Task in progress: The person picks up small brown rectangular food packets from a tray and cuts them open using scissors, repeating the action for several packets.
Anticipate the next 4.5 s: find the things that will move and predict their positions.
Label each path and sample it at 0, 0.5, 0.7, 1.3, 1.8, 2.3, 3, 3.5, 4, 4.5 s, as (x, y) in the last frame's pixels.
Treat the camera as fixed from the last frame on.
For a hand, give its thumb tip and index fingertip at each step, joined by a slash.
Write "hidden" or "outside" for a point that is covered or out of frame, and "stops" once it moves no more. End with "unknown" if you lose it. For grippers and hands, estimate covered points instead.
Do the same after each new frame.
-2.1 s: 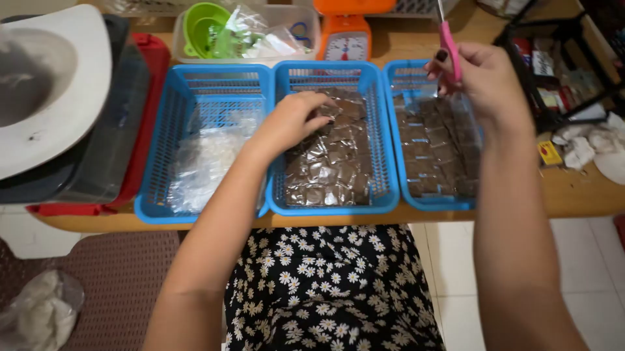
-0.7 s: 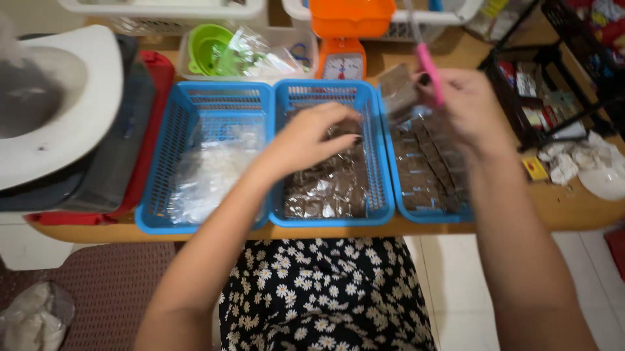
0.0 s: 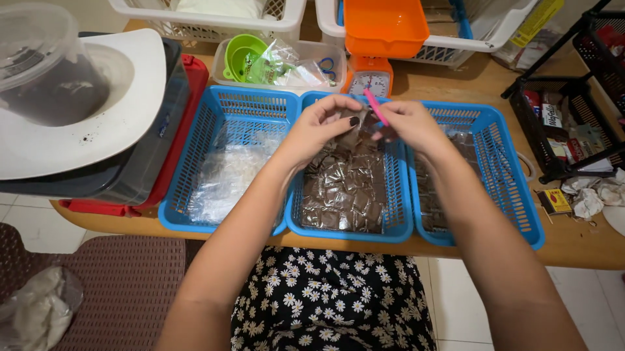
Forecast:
pink-handled scissors: (371, 99) (401, 95) (402, 97) (410, 95) (402, 98) (405, 122) (390, 131) stops
strip of small brown food packets: (357, 122) (342, 107) (346, 100) (359, 114) (366, 121) (337, 98) (341, 104) (345, 106) (344, 105) (349, 109)
left hand: (355, 120)/(359, 104) (345, 109)/(344, 83) (344, 110)/(344, 78) (350, 122)/(361, 100) (356, 131)/(364, 109) (337, 106)/(340, 95) (336, 114)/(348, 94) (339, 116)/(351, 98) (339, 117)/(351, 99) (343, 121)/(356, 104)
right hand: (373, 107)/(369, 116) (396, 121)/(402, 130) (402, 123)/(398, 128) (404, 131)/(383, 115) (390, 130)/(381, 112) (409, 145)/(409, 139) (406, 151)/(414, 156) stops

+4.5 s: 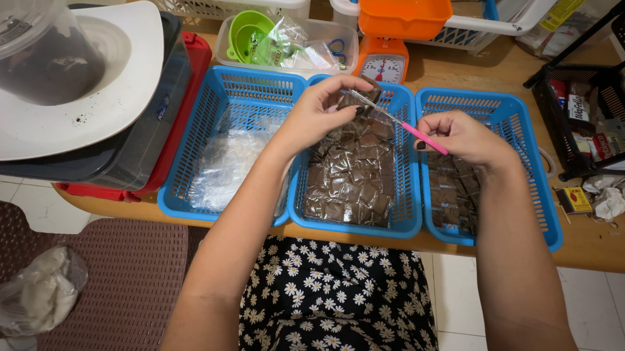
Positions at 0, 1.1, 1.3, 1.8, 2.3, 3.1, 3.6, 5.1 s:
pink-handled scissors: (400, 123) (420, 87) (433, 74) (427, 77) (407, 88) (414, 113) (417, 123) (411, 124)
strip of small brown food packets: (361, 96) (366, 102) (378, 106) (386, 108) (378, 109) (345, 77) (356, 88) (355, 93)
left hand: (354, 109)/(369, 90) (359, 113)/(372, 84) (372, 121)/(385, 97) (373, 127)/(377, 104) (366, 117)/(372, 96) (348, 91)/(348, 66) (356, 101)/(364, 77) (352, 104)/(363, 78)
right hand: (416, 143)/(429, 149) (417, 117)/(401, 126) (426, 101)/(408, 108) (417, 105)/(406, 99) (395, 119)/(388, 107) (423, 147)/(409, 143) (435, 148)/(439, 150) (430, 145)/(440, 149)

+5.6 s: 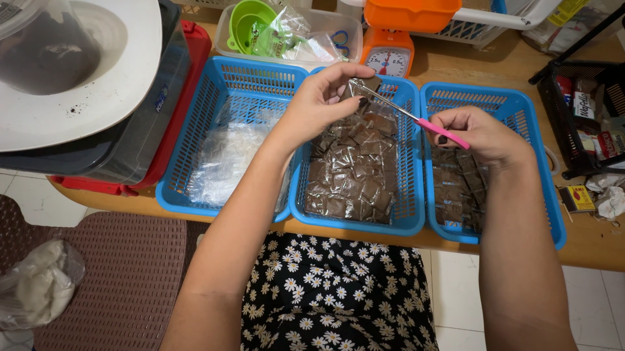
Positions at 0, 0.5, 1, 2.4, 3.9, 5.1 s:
strip of small brown food packets: (362, 90) (363, 91) (363, 89) (366, 89) (360, 78) (376, 96)
left hand: (357, 100)/(371, 76) (355, 102)/(372, 78) (356, 100)/(372, 74) (359, 102)/(376, 74) (358, 87)/(367, 60) (370, 104)/(383, 81)
right hand: (433, 142)/(443, 146) (426, 147)/(431, 143) (423, 142)/(431, 140) (427, 141)/(432, 152) (444, 143)/(452, 144) (439, 141)/(448, 149)

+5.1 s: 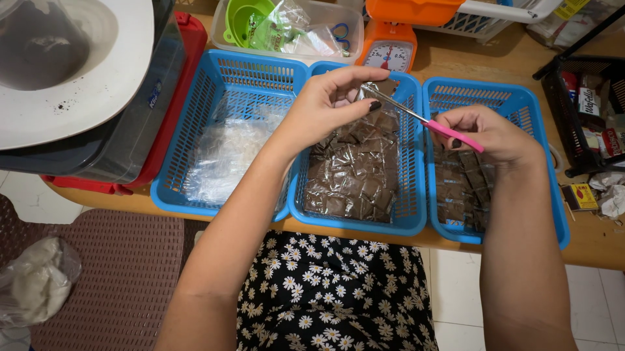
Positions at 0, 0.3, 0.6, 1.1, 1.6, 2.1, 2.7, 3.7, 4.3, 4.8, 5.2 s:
right hand: (443, 140)/(452, 148) (443, 143)/(452, 148) (442, 140)/(450, 149) (441, 141)/(451, 149) (452, 147)/(448, 151) (462, 145)/(458, 145) (443, 138)/(452, 149) (439, 139)/(449, 149) (440, 144)/(450, 149) (456, 147)/(449, 151) (459, 145)/(457, 148)

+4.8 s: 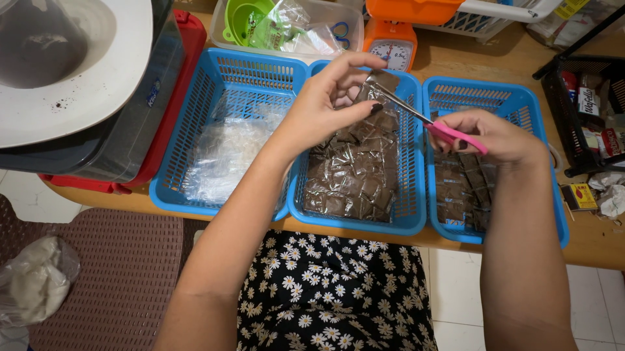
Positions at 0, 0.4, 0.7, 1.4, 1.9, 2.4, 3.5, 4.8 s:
pink-handled scissors: (431, 122) (436, 122) (433, 122) (431, 124) (426, 125) (424, 125) (422, 125) (454, 65)
strip of small brown food packets: (379, 88) (379, 86) (382, 87) (384, 93) (386, 101) (386, 102) (386, 102) (380, 90)
left hand: (372, 104)/(382, 69) (373, 103)/(377, 81) (375, 100)/(380, 79) (368, 106)/(385, 83) (371, 113)/(390, 89) (370, 113)/(391, 90) (369, 113)/(391, 90) (367, 97)/(383, 77)
right hand: (456, 146)/(449, 150) (460, 144)/(458, 147) (453, 138)/(457, 147) (451, 142)/(454, 149) (445, 144)/(454, 151) (445, 149)/(454, 151) (443, 149)/(453, 151) (432, 97)/(424, 106)

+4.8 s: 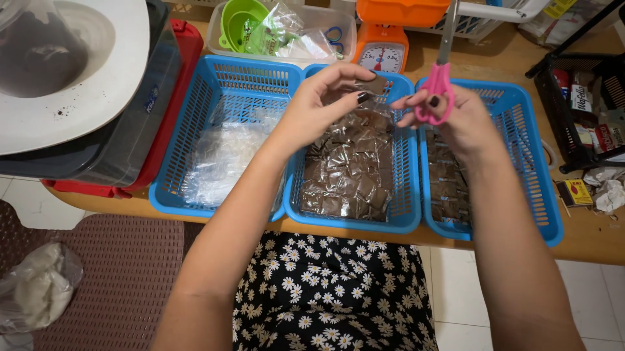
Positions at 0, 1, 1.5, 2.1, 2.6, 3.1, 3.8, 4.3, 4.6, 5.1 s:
pink-handled scissors: (441, 64) (436, 67) (412, 84) (398, 116) (398, 114) (397, 114) (398, 113) (400, 114) (399, 114) (429, 89)
strip of small brown food packets: (369, 90) (383, 89) (361, 79) (345, 70) (349, 77) stops
left hand: (357, 97)/(371, 78) (373, 111)/(369, 89) (356, 92)/(364, 80) (347, 84)/(348, 63) (351, 93)/(356, 70) (352, 93)/(356, 69) (352, 94)/(355, 66) (354, 96)/(360, 69) (356, 99)/(360, 73) (356, 97)/(360, 66)
right hand: (421, 96)/(414, 105) (421, 97)/(406, 85) (405, 116)/(405, 113) (413, 142)/(402, 143) (412, 139)/(412, 144) (411, 140)/(415, 144) (411, 136)/(420, 143) (413, 137)/(418, 143) (413, 136)/(417, 144) (425, 112)/(428, 125)

